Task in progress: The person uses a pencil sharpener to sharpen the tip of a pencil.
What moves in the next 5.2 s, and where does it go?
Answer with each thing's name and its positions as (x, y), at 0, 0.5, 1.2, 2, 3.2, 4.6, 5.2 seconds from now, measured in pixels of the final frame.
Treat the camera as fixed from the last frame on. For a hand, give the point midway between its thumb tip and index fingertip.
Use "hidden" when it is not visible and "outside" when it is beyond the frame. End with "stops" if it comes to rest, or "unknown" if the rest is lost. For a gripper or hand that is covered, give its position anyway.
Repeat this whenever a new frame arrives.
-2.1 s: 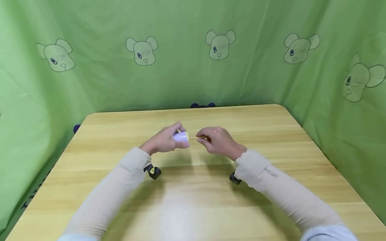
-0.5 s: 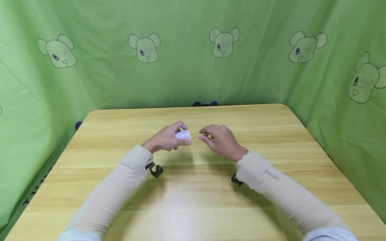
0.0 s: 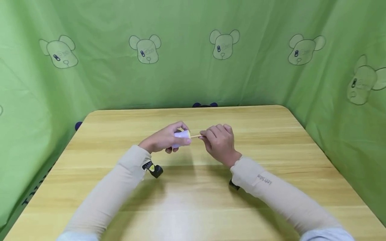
right hand: (210, 133) (211, 139) (207, 141) (210, 130) (212, 141) stops

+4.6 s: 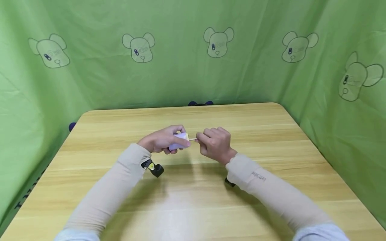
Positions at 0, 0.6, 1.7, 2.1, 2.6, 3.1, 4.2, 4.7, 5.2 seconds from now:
right hand: (206, 137) (205, 138) (207, 144) (207, 146) (204, 137) (208, 135) (207, 146) (206, 135) (206, 139)

